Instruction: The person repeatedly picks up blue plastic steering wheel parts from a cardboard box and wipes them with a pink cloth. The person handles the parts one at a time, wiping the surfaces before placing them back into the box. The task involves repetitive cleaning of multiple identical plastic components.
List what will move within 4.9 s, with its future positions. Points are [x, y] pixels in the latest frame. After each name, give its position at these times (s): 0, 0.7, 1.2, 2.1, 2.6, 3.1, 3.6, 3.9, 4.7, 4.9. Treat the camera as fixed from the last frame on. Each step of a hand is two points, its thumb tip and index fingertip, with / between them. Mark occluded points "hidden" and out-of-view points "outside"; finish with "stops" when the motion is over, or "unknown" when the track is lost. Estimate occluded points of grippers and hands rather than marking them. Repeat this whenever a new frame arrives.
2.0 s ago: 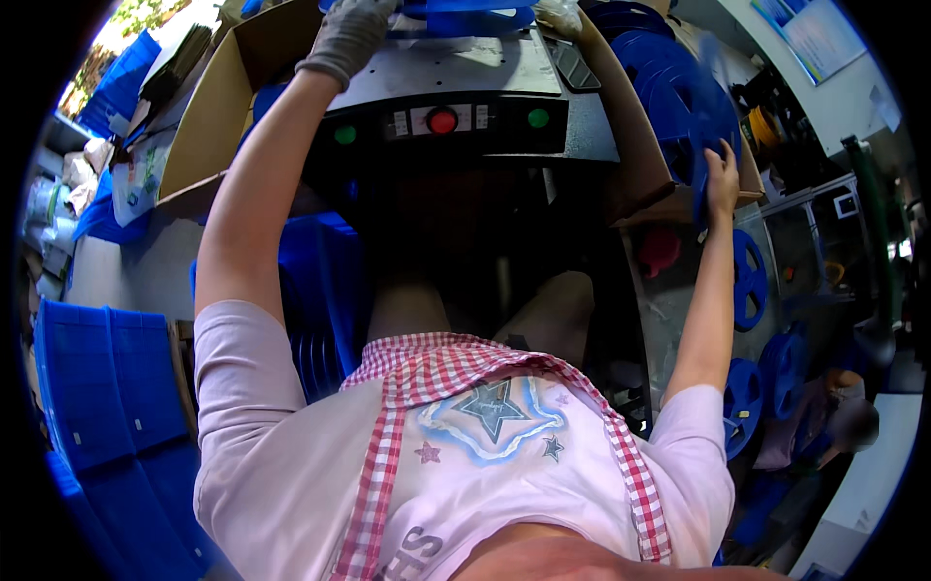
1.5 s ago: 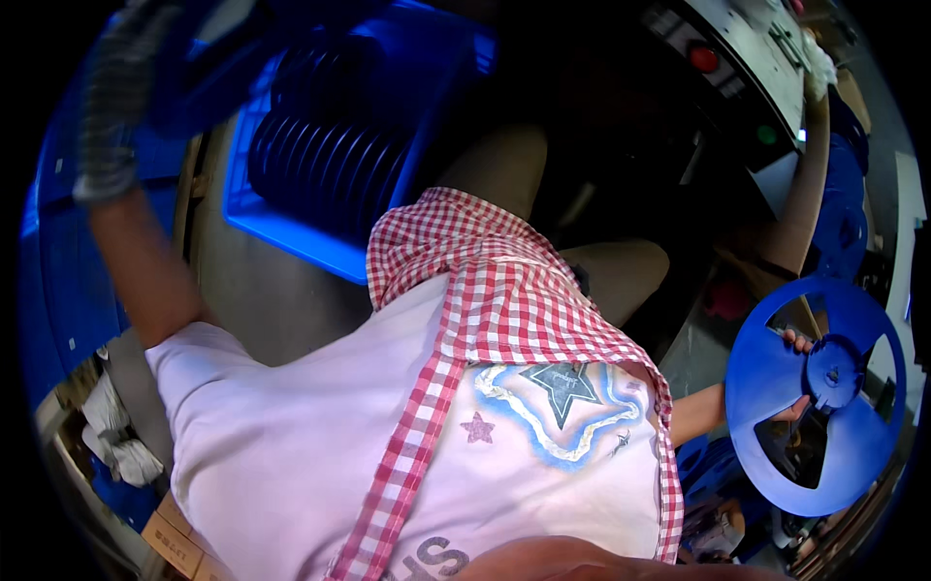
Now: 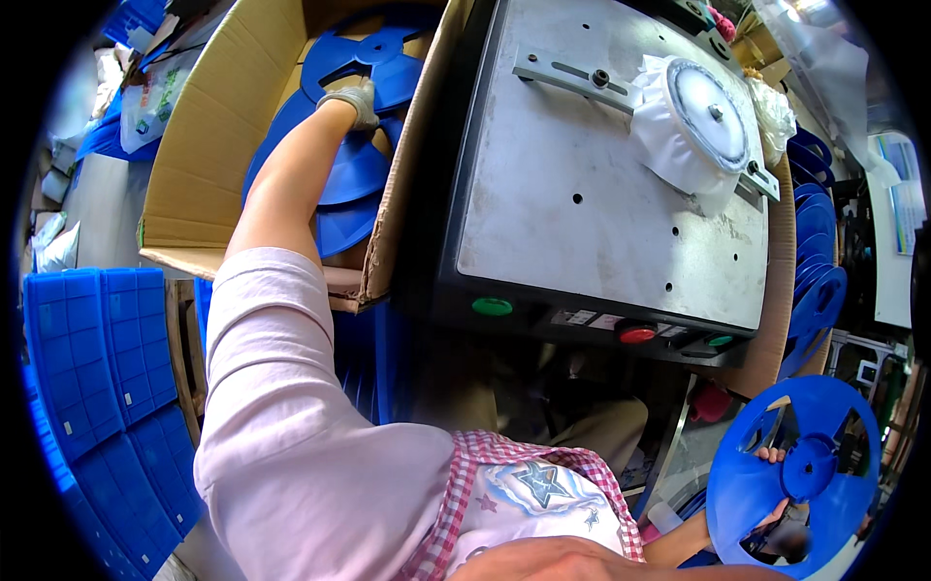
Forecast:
blue plastic reel half: [801, 471] [767, 400] [679, 363] [678, 312] [699, 313] [610, 273] [668, 74] [655, 46] [663, 62] [663, 62]
blue plastic reel half: [372, 61] [433, 166] [681, 330] [625, 315] [637, 302] [526, 250] [644, 109] [638, 78] [643, 88] [643, 88]
left hand: [370, 117]/[362, 89] [374, 180]/[393, 131] [542, 363]/[586, 364] [635, 351]/[628, 229] [630, 325]/[631, 237] [616, 311]/[622, 252] [596, 78]/[600, 61] [575, 84]/[605, 66] [495, 145]/[476, 79] [497, 156]/[489, 97]
right hand: [784, 497]/[783, 454] [748, 450]/[752, 391] [694, 335]/[660, 306] [654, 323]/[673, 260] [655, 328]/[671, 262] [644, 332]/[678, 255] [700, 95]/[697, 50] [664, 62]/[669, 31] [681, 218]/[722, 188] [691, 227]/[722, 209]

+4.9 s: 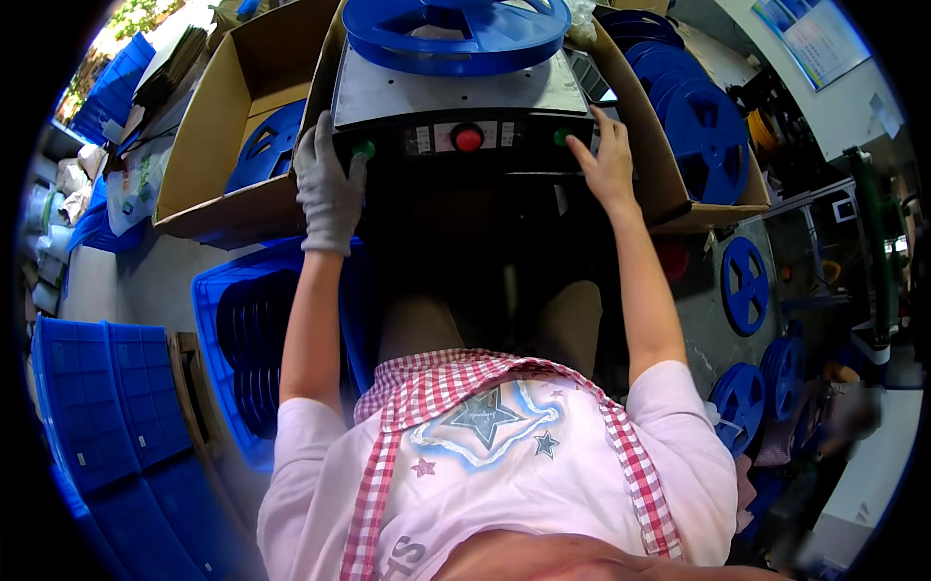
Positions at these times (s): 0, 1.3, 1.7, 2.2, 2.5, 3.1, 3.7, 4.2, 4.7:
blue plastic reel half: [457, 15] [457, 15] [454, 5] [310, 217] [270, 337] hidden hidden hidden hidden
blue plastic reel half: [455, 44] [455, 44] [456, 35] [309, 232] [263, 341] hidden hidden hidden hidden
blue plastic reel half: [706, 141] [706, 143] [799, 179] [766, 319] [699, 313] [499, 298] [479, 226] [600, 192] [664, 167]
blue plastic reel half: [272, 145] [272, 145] [272, 145] [272, 145] [272, 145] [272, 145] [272, 145] [272, 145] [293, 143]
left hand: [359, 153]/[327, 112] [340, 230]/[346, 201] [411, 47]/[427, 19] unknown
right hand: [573, 138]/[595, 107] [708, 173]/[727, 162] [774, 193]/[773, 181] [777, 325]/[758, 259] [748, 291]/[701, 218] [615, 257]/[535, 262] [531, 258]/[550, 188] [608, 248]/[622, 209] [718, 238]/[683, 213]

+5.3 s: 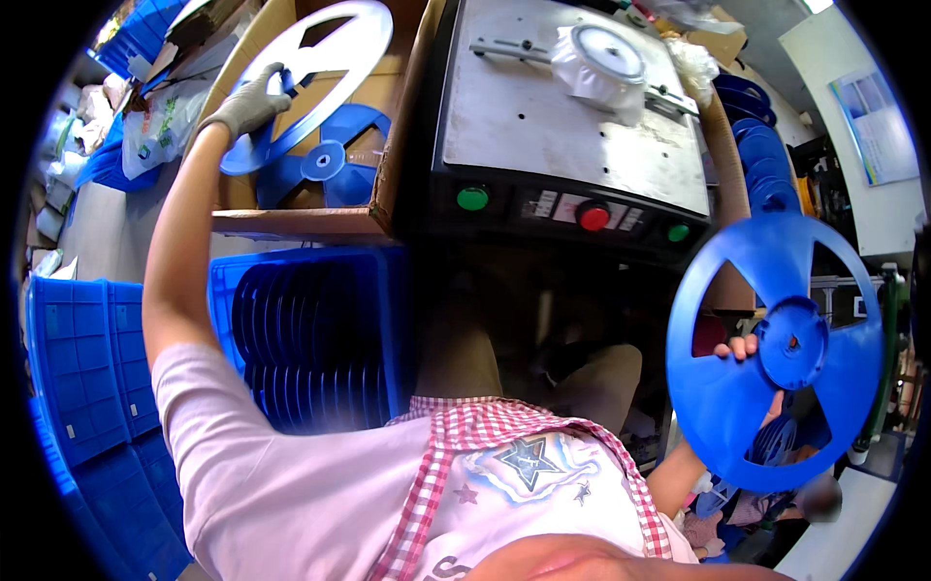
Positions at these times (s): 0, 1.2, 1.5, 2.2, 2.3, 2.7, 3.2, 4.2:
blue plastic reel half: [784, 346] [714, 389] [695, 394] [674, 382] [629, 385] [670, 223] [597, 42] [606, 44]
blue plastic reel half: [303, 80] [626, 345] [618, 375] [595, 358] [507, 367] [619, 256] [585, 80] [590, 82]
left hand: [283, 112]/[279, 75] [636, 402]/[635, 311] [642, 415]/[642, 351] [641, 408]/[640, 333] [635, 412]/[643, 355] [562, 216]/[592, 176] [494, 75]/[514, 50] [446, 181]/[428, 118]
right hand: [780, 391]/[758, 341] [674, 398]/[693, 332] [655, 401]/[679, 334] [648, 408]/[676, 334] [639, 419]/[676, 339] [691, 260]/[692, 173] [617, 54]/[618, 20] [662, 226]/[702, 187]

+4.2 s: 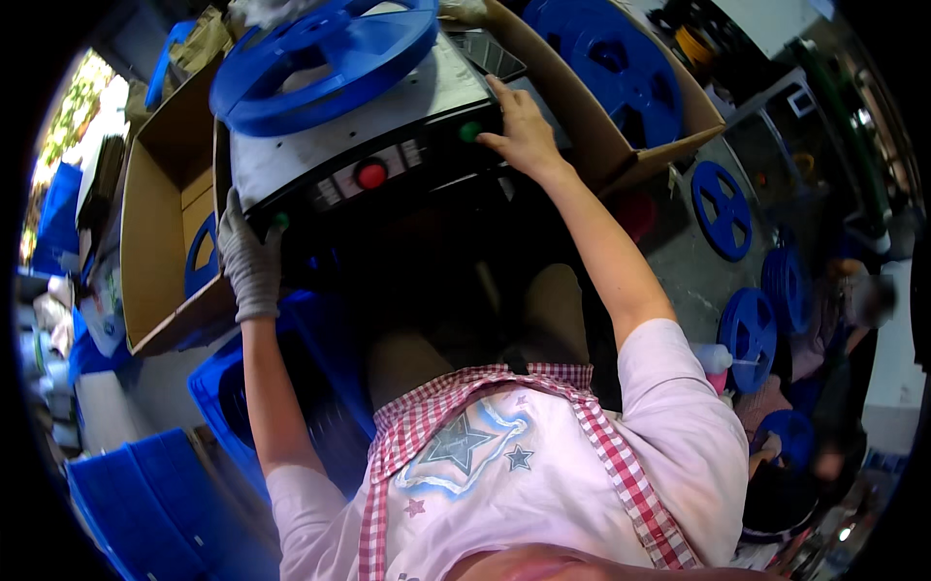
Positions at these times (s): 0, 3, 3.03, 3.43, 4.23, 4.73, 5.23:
blue plastic reel half: [623, 80] [771, 217] [783, 223] [839, 305] [708, 167] [433, 222] [477, 165]
blue plastic reel half: [204, 259] [204, 259] [204, 259] [160, 301] [91, 339] [322, 247] [368, 254]
left hand: [276, 221]/[234, 188] [153, 318]/[117, 285] [146, 300]/[110, 265] [160, 328]/[128, 277] [84, 316]/[85, 281] [356, 277]/[375, 244] [391, 354]/[322, 227]
right hand: [482, 136]/[493, 79] [769, 278]/[711, 180] [777, 284]/[721, 181] [805, 342]/[780, 246] [684, 232]/[639, 171] [380, 311]/[361, 209] [419, 288]/[397, 196]

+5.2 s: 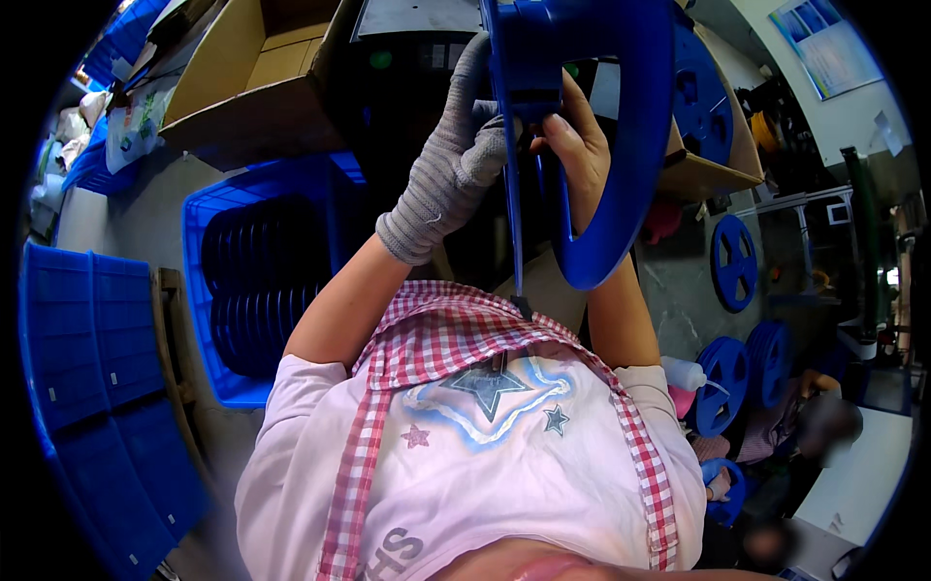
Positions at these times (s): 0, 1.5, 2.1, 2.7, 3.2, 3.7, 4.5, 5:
blue plastic reel half: [604, 80] outside outside outside outside outside [325, 154] [266, 278]
blue plastic reel half: [503, 87] outside outside outside outside outside [313, 181] [256, 289]
left hand: [516, 139]/[477, 51] [416, 13]/outside [374, 76]/[350, 35] [509, 145]/[537, 120] [618, 301]/[638, 287] [526, 37]/[535, 28] unknown
right hand: [544, 120]/[546, 63] outside [578, 90]/[610, 47] [487, 277]/[485, 262] [498, 273]/[498, 262] [568, 270]/[581, 251] [576, 271]/[586, 253] [584, 255]/[592, 236]

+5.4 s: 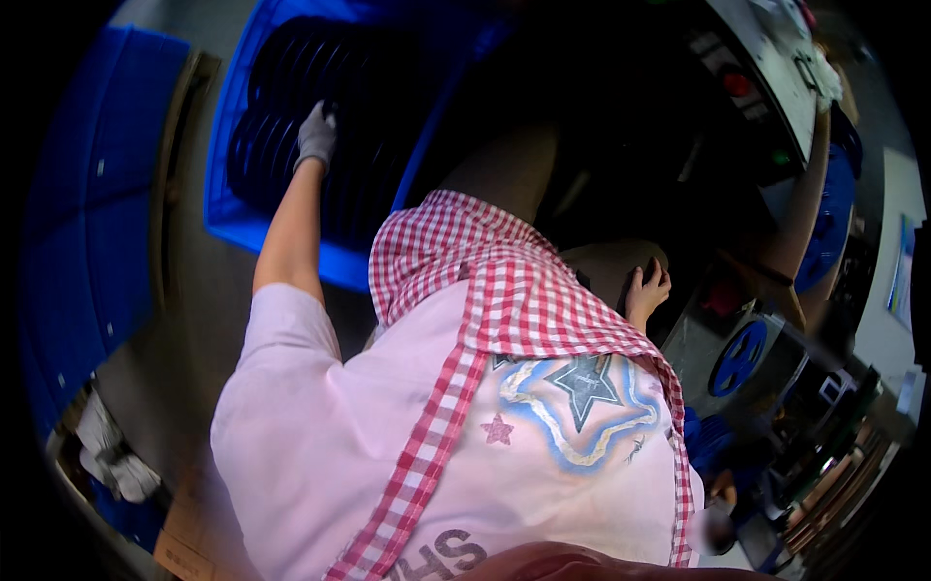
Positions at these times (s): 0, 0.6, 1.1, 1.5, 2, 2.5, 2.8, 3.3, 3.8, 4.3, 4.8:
blue plastic reel half: [738, 357] [738, 357] [738, 357] [740, 353] [767, 384] [756, 398] [761, 378] [660, 288] [661, 258] [672, 276] [666, 277]
pink cloth: [720, 295] [720, 295] [720, 295] [720, 295] [720, 295] [720, 295] [720, 295] [720, 295] [718, 287] [654, 228] [659, 178]
left hand: [333, 109]/[325, 99] [542, 177]/[558, 170] [567, 200]/[575, 198] [544, 193]/[549, 184] [612, 223]/[620, 224] [706, 311]/[725, 307] [724, 276]/[702, 280] [631, 214]/[632, 214] [622, 204]/[615, 193] [592, 253]/[636, 252] [606, 276]/[603, 271]
right hand: [638, 269]/[655, 259] [617, 252]/[649, 258] [690, 306]/[702, 306] [718, 337]/[729, 341] [764, 415]/[763, 410] [725, 482]/[732, 462] [728, 460]/[734, 439] [641, 317]/[657, 289] [717, 290]/[720, 296] [649, 244]/[694, 239] [659, 190]/[677, 185]

